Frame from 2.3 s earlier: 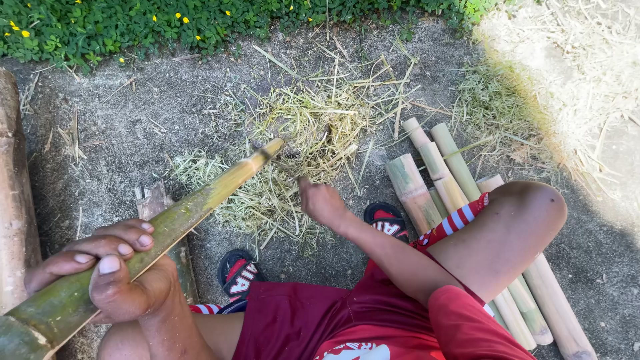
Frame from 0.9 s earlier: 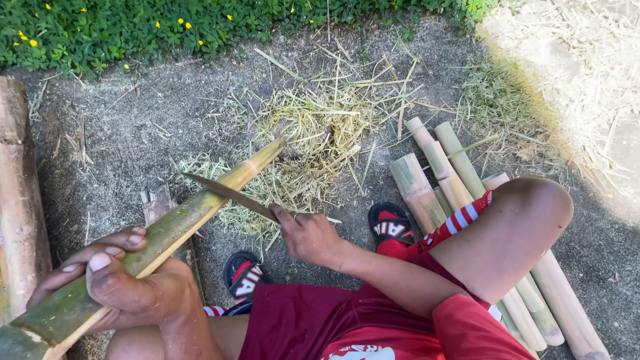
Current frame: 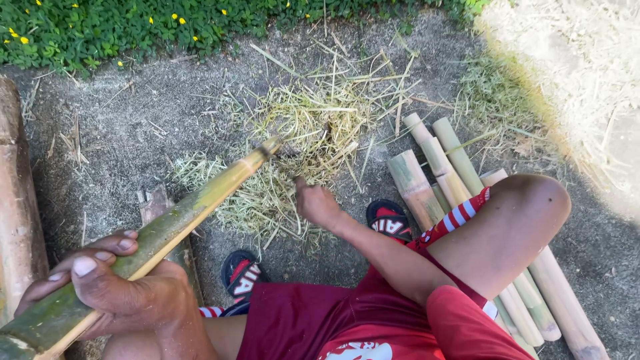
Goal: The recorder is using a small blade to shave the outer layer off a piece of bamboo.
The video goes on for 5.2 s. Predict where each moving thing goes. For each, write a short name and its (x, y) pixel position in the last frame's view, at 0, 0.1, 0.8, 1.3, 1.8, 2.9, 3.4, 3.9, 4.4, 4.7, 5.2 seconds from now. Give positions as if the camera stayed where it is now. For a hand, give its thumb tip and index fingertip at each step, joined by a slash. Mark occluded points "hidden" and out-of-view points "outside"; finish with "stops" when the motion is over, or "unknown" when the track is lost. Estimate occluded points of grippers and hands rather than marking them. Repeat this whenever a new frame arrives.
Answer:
long green bamboo pole: (168, 229) (167, 237) (170, 230) (165, 236) (169, 234) (164, 234) (166, 228) (164, 233) (164, 238) (157, 240) (162, 245)
knife: (282, 167) (283, 164) (277, 175) (285, 162) (284, 174) (296, 162) (284, 160) (274, 176) (268, 177) (300, 166) (247, 194)
left hand: (86, 264)/(61, 277) (82, 272)/(50, 288) (74, 270)/(34, 278) (80, 265)/(59, 279) (77, 271)/(47, 285) (69, 261)/(43, 285) (68, 270)/(49, 281) (72, 269)/(51, 281) (77, 264)/(54, 279) (64, 258)/(43, 277) (84, 286)/(70, 287)
right hand: (306, 193)/(291, 178) (314, 188)/(304, 183) (301, 196)/(292, 190) (313, 185)/(305, 176) (312, 194)/(304, 182) (322, 187)/(310, 171) (315, 189)/(305, 184) (312, 198)/(298, 183) (303, 201)/(291, 185) (316, 190)/(317, 184) (290, 216)/(278, 202)

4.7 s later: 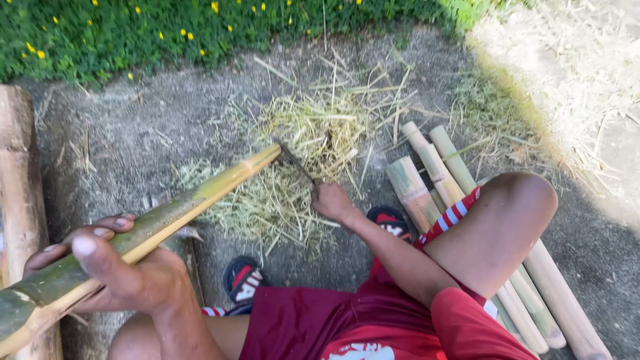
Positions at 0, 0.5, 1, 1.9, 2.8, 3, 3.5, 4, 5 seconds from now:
long green bamboo pole: (166, 224) (170, 231) (173, 231) (176, 224) (177, 227) (181, 226) (181, 239) (184, 231) (186, 229)
knife: (300, 168) (250, 191) (288, 167) (257, 187) (283, 164) (287, 169) (270, 184) (291, 173) (282, 179)
left hand: (81, 235)/(59, 253) (97, 263)/(83, 266) (117, 263)/(97, 265) (108, 250)/(90, 264) (104, 250)/(92, 264) (104, 271)/(98, 268) (110, 264)/(104, 276) (120, 272)/(120, 271) (114, 253)/(106, 262)
right hand: (316, 192)/(317, 185) (290, 214)/(279, 199) (314, 200)/(306, 181) (288, 204)/(280, 195) (311, 191)/(306, 184) (314, 197)/(308, 182) (304, 209)/(296, 192) (318, 196)/(311, 185) (308, 199)/(301, 191)

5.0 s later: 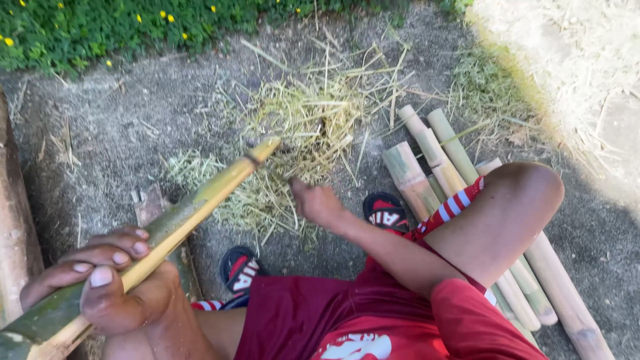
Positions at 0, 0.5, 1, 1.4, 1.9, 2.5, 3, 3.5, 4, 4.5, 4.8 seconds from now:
long green bamboo pole: (168, 233) (168, 234) (172, 240) (173, 242) (172, 244) (178, 236) (175, 227) (163, 242) (154, 235) (160, 228) (162, 226)
knife: (273, 171) (289, 161) (299, 160) (301, 159) (296, 165) (269, 178) (293, 161) (299, 163) (280, 167) (244, 194) (267, 173)
left hand: (88, 264)/(81, 273) (90, 269)/(95, 275) (109, 290)/(101, 274) (113, 295)/(109, 275) (106, 295)/(100, 283) (112, 288)/(103, 284) (101, 266)/(99, 276) (80, 259)/(70, 265) (94, 254)/(58, 272) (81, 252)/(58, 274) (87, 254)/(63, 274)
right hand: (302, 191)/(293, 182) (316, 186)/(305, 172) (323, 179)/(316, 176) (326, 177)/(320, 173) (317, 188)/(316, 179) (300, 195)/(291, 192) (314, 181)/(307, 175) (320, 181)/(317, 179) (307, 192)/(301, 175) (291, 213)/(282, 207) (298, 195)/(298, 195)

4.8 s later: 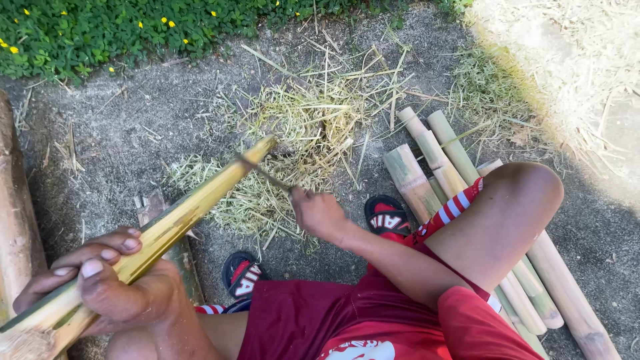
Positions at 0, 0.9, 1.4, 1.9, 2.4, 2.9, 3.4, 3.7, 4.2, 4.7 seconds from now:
long green bamboo pole: (163, 232) (165, 231) (167, 237) (165, 245) (165, 241) (160, 233) (157, 227) stops
knife: (268, 177) (277, 170) (288, 165) (293, 159) (287, 158) (272, 163) (239, 185) (256, 173) (259, 175) (292, 159)
left hand: (89, 262)/(66, 281) (87, 267)/(68, 279) (95, 272)/(86, 277) (100, 273)/(88, 276) (106, 270)/(98, 271) (83, 260)/(68, 271) (64, 260)/(45, 275) (58, 258)/(35, 267) (59, 263)/(37, 270) (57, 259)/(31, 267)
right hand: (299, 198)/(299, 198) (303, 186)/(298, 185) (316, 186)/(309, 180) (324, 184)/(316, 176) (304, 184)/(298, 163) (296, 196)/(286, 175) (280, 218)/(265, 192) (289, 202)/(275, 178) (295, 202)/(278, 177) (307, 182)/(301, 160)

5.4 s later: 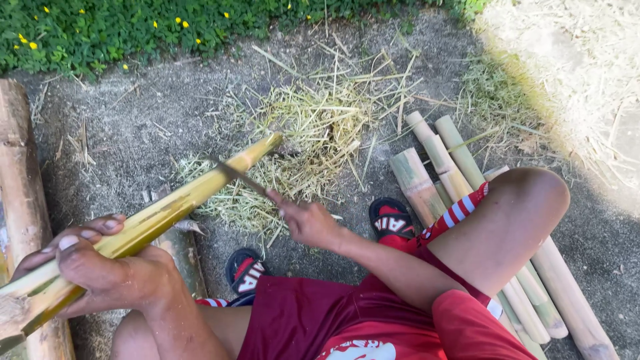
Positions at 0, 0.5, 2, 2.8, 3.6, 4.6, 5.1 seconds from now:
knife: (248, 181) (281, 157) (250, 176) (278, 154) (282, 156) (267, 163) (249, 175)
left hand: (64, 240)/(41, 252) (66, 246)/(38, 258) (76, 235)/(54, 247) (77, 237)/(50, 251) (77, 239)/(48, 252) (75, 235)/(33, 250) (66, 233)/(42, 251)
right hand: (287, 211)/(271, 189) (306, 190)/(297, 162) (283, 206)/(269, 184) (300, 193)/(285, 168) (301, 187)/(287, 162) (295, 188)/(284, 174) (281, 204)/(270, 179)

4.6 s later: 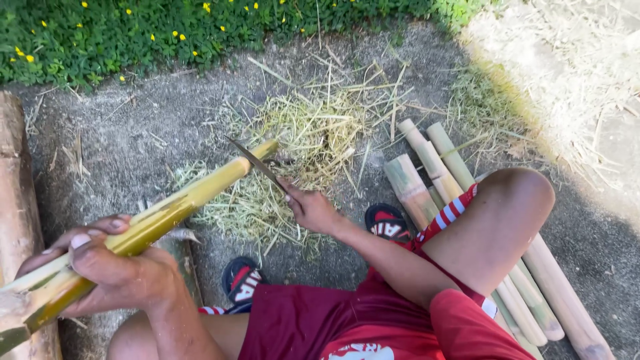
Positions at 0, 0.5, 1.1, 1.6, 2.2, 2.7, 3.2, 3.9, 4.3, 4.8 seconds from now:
knife: (264, 169) (246, 181) (236, 185) (262, 174) (280, 162) (246, 180) (265, 170) (300, 168) (265, 173) (246, 186)
left hand: (75, 238)/(32, 254) (67, 236)/(41, 255) (71, 238)/(40, 258) (65, 238)/(40, 256) (66, 237)/(29, 255) (68, 236)/(32, 254) (61, 234)/(32, 253) (79, 246)/(37, 254) (80, 261)/(73, 263) (77, 259)/(73, 266)
right hand: (291, 194)/(281, 180) (278, 209)/(266, 185) (281, 207)/(267, 182) (286, 204)/(272, 182) (302, 193)/(299, 172) (282, 204)/(271, 182) (284, 201)/(270, 183) (311, 189)/(311, 198) (291, 202)/(281, 180) (295, 211)/(275, 190)

